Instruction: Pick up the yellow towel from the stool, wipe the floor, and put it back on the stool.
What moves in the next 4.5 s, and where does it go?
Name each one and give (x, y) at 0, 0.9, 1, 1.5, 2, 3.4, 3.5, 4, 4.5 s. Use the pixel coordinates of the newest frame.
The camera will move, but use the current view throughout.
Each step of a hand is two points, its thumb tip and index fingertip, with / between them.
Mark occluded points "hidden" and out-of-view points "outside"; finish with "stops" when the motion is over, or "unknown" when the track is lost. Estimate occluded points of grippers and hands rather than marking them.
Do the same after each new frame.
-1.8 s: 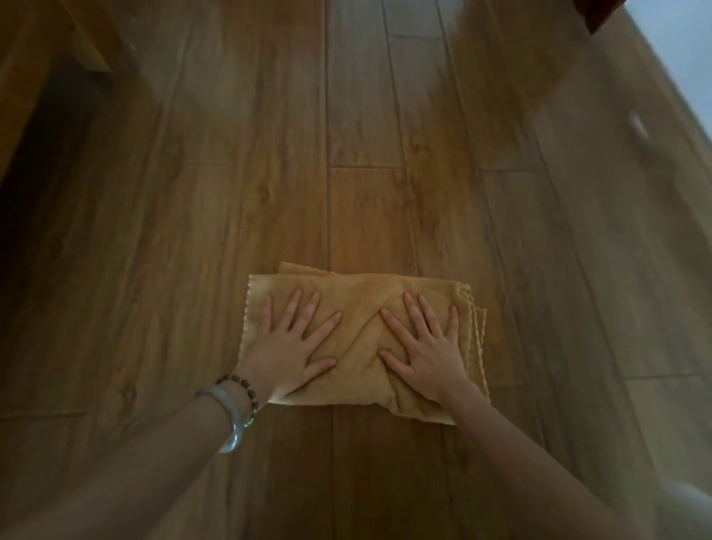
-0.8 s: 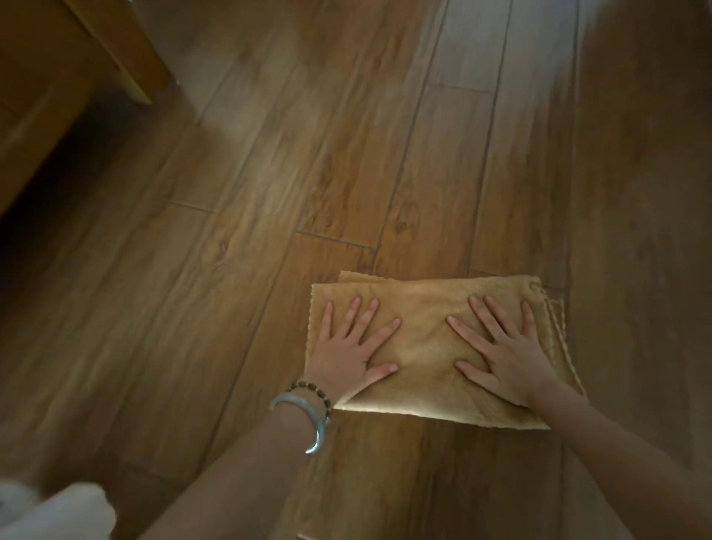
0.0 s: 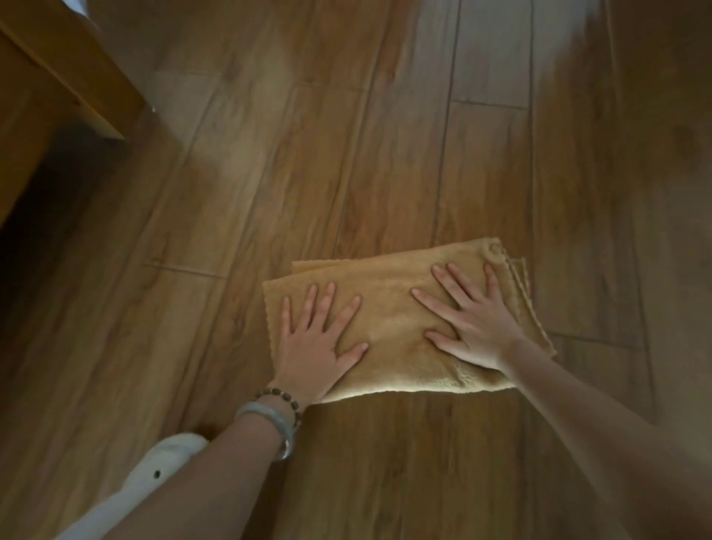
yellow towel: (403, 323) (329, 188) (334, 181) (449, 167) (480, 89) outside outside outside outside
left hand: (365, 340)/(355, 296) (298, 183)/(318, 153) (302, 173)/(326, 145) (421, 159)/(434, 130) (464, 92)/(465, 65) outside outside outside outside
right hand: (425, 328)/(417, 288) (340, 197)/(363, 169) (343, 195)/(366, 170) (461, 176)/(477, 158) (489, 92)/(486, 75) outside outside outside outside

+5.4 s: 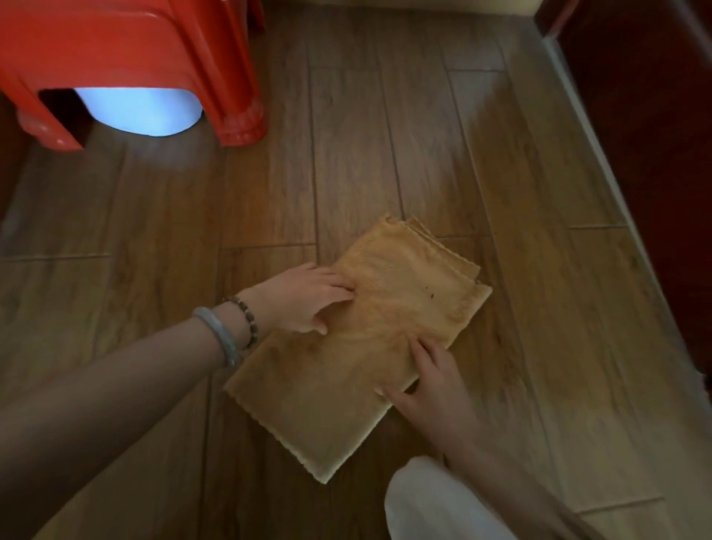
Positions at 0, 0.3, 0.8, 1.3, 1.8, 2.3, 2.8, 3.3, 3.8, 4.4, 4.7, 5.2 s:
yellow towel: (362, 340) (365, 336) (357, 310) (294, 260) hidden hidden hidden hidden hidden hidden hidden hidden
left hand: (330, 327)/(360, 287) (331, 324)/(353, 295) (316, 292)/(322, 275) (253, 174)/(260, 179) unknown
right hand: (378, 382)/(411, 329) (385, 387)/(401, 356) (405, 337)/(405, 313) (372, 244)/(376, 240) unknown

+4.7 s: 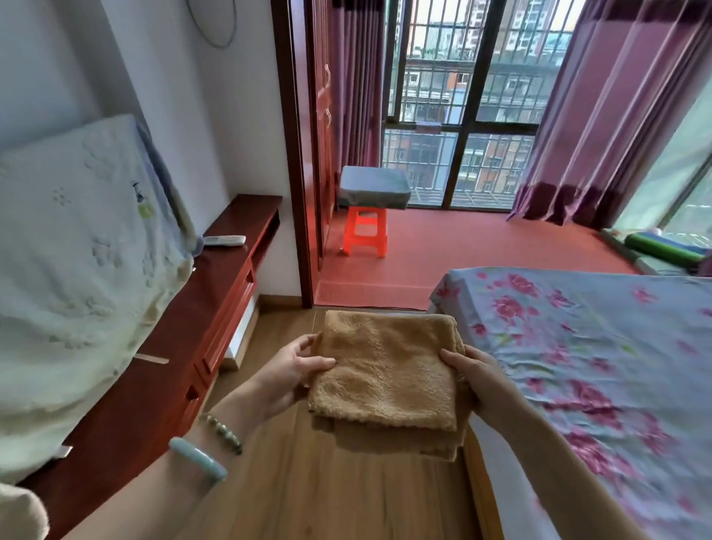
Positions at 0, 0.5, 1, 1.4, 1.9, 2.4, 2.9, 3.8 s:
yellow towel: (387, 379) (400, 256) (387, 202) (381, 172) (386, 151) (388, 147) (381, 138) (375, 170)
left hand: (335, 363)/(334, 340) (368, 248)/(364, 237) (360, 199)/(361, 193) (358, 169)/(360, 165) (366, 149)/(367, 148) (371, 145)/(372, 144) (366, 141)/(368, 138) (363, 169)/(362, 169)
right hand: (436, 352)/(431, 351) (432, 243)/(428, 240) (412, 193)/(408, 191) (402, 165)/(398, 164) (402, 145)/(399, 143) (402, 141)/(400, 141) (392, 132)/(392, 134) (385, 169)/(385, 169)

